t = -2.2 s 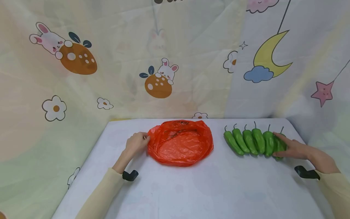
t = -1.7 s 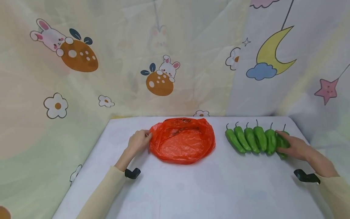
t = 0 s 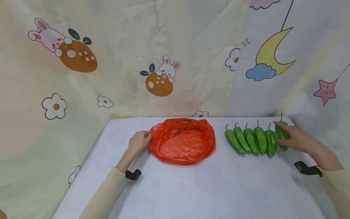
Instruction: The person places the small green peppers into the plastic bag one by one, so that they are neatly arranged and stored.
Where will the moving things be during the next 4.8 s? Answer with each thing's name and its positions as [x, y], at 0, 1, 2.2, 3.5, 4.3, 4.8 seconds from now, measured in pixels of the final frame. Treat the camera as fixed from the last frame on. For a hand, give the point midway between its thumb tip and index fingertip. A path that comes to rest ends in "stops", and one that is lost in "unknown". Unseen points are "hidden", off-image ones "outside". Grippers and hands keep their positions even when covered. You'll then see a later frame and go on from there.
small green pepper: [282, 135] [267, 129] [234, 126] [204, 125] [180, 135] [172, 140]
right hand: [279, 132] [262, 126] [229, 124] [199, 123] [176, 133] [168, 138]

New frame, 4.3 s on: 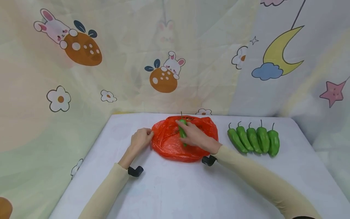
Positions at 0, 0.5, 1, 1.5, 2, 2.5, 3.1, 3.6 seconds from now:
small green pepper: [184, 132] [175, 137] stops
right hand: [179, 131] [171, 135] [170, 137] [170, 136] [173, 136] [180, 136] [191, 137] [208, 137]

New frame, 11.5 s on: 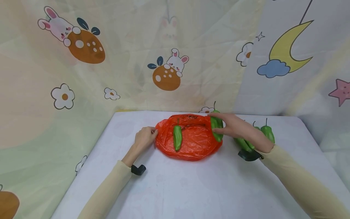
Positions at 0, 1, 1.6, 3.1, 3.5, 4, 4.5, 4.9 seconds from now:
small green pepper: [217, 126] [192, 136] [187, 136] stops
right hand: [212, 124] [187, 134] [184, 134] [184, 131] [186, 127] [193, 125] [203, 125] [211, 127]

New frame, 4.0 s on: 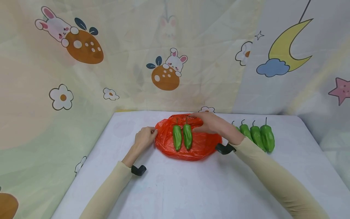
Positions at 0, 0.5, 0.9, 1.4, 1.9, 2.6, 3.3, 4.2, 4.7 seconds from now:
right hand: [193, 125] [202, 125] [211, 126] [221, 126] [236, 125] [263, 132] [264, 137] [267, 135] [267, 131]

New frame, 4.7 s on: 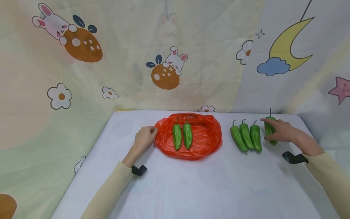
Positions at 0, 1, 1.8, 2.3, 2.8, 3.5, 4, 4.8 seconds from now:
small green pepper: [271, 131] [266, 126] [256, 123] [248, 122] [240, 120] [222, 119] [203, 125] [197, 132]
right hand: [267, 130] [262, 124] [251, 122] [242, 121] [234, 120] [215, 120] [196, 127] [192, 132]

